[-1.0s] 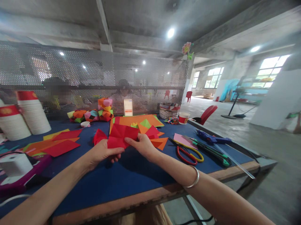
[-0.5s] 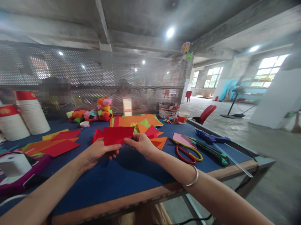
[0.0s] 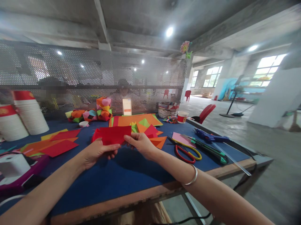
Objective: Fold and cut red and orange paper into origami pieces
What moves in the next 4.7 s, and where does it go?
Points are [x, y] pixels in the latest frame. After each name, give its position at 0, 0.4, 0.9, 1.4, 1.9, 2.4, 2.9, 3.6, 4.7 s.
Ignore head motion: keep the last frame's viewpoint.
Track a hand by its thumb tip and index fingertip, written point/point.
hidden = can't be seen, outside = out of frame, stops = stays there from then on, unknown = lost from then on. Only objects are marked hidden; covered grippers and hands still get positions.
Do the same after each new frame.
creased red origami paper: [116, 135] [116, 133] [118, 134] [119, 133] [125, 130] [122, 131] [121, 135] [121, 132] [122, 135]
left hand: [124, 148]/[117, 150] [124, 147]/[118, 149] [125, 148]/[121, 149] [126, 150]/[121, 149] [118, 142]/[116, 124] [117, 146]/[124, 143] [123, 154]/[129, 147] [123, 143]/[121, 142] [127, 143]/[117, 144]
right hand: [120, 135]/[123, 145] [121, 133]/[124, 146] [117, 140]/[123, 146] [120, 136]/[127, 145] [125, 131]/[131, 139] [123, 132]/[130, 141] [123, 133]/[130, 142] [120, 138]/[128, 143] [121, 146]/[124, 148]

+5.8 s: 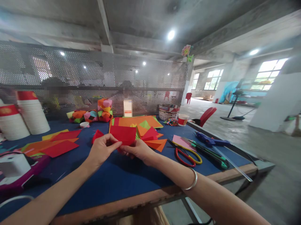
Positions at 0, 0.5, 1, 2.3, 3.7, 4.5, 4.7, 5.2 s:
creased red origami paper: [123, 136] [123, 135] [124, 135] [124, 133] [124, 133] [116, 135] stops
left hand: [125, 142]/[117, 145] [127, 141]/[115, 144] [127, 142]/[117, 145] [125, 146]/[121, 144] [123, 140]/[117, 140] [126, 140]/[121, 139] stops
right hand: [117, 147]/[121, 151] [116, 154]/[121, 155] [114, 151]/[120, 151] [118, 147]/[122, 151] [118, 148]/[123, 152] [114, 153]/[123, 156] [116, 153]/[123, 156] [116, 149]/[123, 155]

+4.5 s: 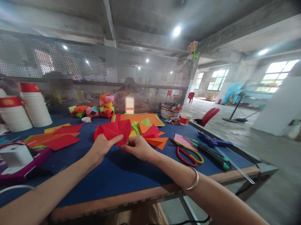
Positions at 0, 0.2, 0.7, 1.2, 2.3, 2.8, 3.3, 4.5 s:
creased red origami paper: [118, 131] [117, 131] [117, 130] [115, 130] [120, 130] [122, 132] [126, 135] [130, 132]
left hand: [128, 136]/[123, 135] [127, 137]/[121, 136] [128, 137]/[122, 135] [124, 131]/[120, 130] [127, 139]/[123, 132] [127, 142]/[124, 136] [129, 148]/[126, 145] [131, 149]/[124, 147]
right hand: [116, 149]/[124, 152] [117, 149]/[125, 152] [117, 145]/[124, 152] [114, 145]/[125, 150] [126, 133]/[132, 140] [122, 135]/[126, 139] [120, 141]/[124, 135] [124, 136]/[127, 133]

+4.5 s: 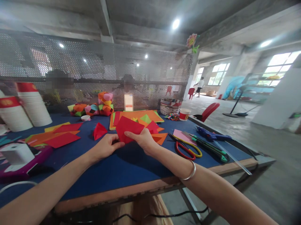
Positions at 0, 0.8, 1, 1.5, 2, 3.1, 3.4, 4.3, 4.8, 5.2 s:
creased red origami paper: [128, 129] [127, 131] [128, 128] [123, 124] [117, 128] [122, 133] [122, 132] [121, 133] [120, 128] [121, 128]
left hand: [130, 145]/[123, 143] [123, 130]/[118, 134] [129, 135]/[126, 136] [123, 131]/[115, 133] [112, 127]/[109, 128] [125, 130]/[121, 131] [126, 130]/[121, 131] [128, 137]/[123, 131] [123, 131]/[116, 124] [121, 130]/[115, 124]
right hand: [123, 132]/[125, 130] [121, 135]/[124, 129] [122, 132]/[125, 130] [129, 125]/[134, 127] [118, 143]/[124, 117] [123, 138]/[125, 140] [123, 138]/[126, 140] [121, 139]/[127, 136] [122, 128]/[129, 132] [117, 134]/[120, 137]

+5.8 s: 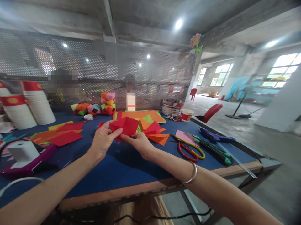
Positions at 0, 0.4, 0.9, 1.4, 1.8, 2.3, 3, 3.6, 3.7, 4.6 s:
creased red origami paper: [125, 127] [125, 128] [124, 128] [118, 125] [123, 128] [121, 127] [121, 133] [124, 139] [125, 137] [120, 135]
left hand: [125, 129]/[118, 121] [126, 129]/[120, 121] [126, 131]/[119, 122] [119, 126]/[114, 119] [124, 130]/[119, 123] [120, 128]/[116, 122] [119, 129]/[115, 124] [127, 133]/[123, 130] [126, 132]/[124, 131] [118, 132]/[121, 129]
right hand: [118, 135]/[120, 140] [115, 141]/[119, 136] [112, 143]/[119, 141] [112, 148]/[119, 146] [116, 137]/[121, 136] [126, 125]/[127, 140] [129, 131]/[129, 127] [128, 133]/[131, 128] [130, 131]/[133, 129] [131, 144]/[116, 132]

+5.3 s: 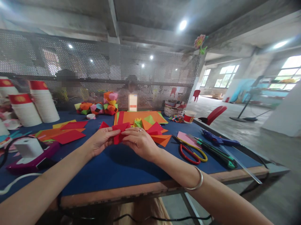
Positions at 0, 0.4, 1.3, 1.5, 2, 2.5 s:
creased red origami paper: [120, 132] [123, 133] [124, 134] [124, 133] [127, 132] [128, 133]
left hand: [123, 132]/[121, 132] [129, 135]/[124, 134] [130, 136]/[127, 129] [131, 137]/[127, 131] [130, 137]/[128, 135] [131, 139]/[128, 137]
right hand: [122, 142]/[121, 144] [125, 138]/[129, 138] [124, 137]/[126, 137] [124, 137]/[127, 138] [126, 134]/[125, 133] [124, 134]/[124, 133]

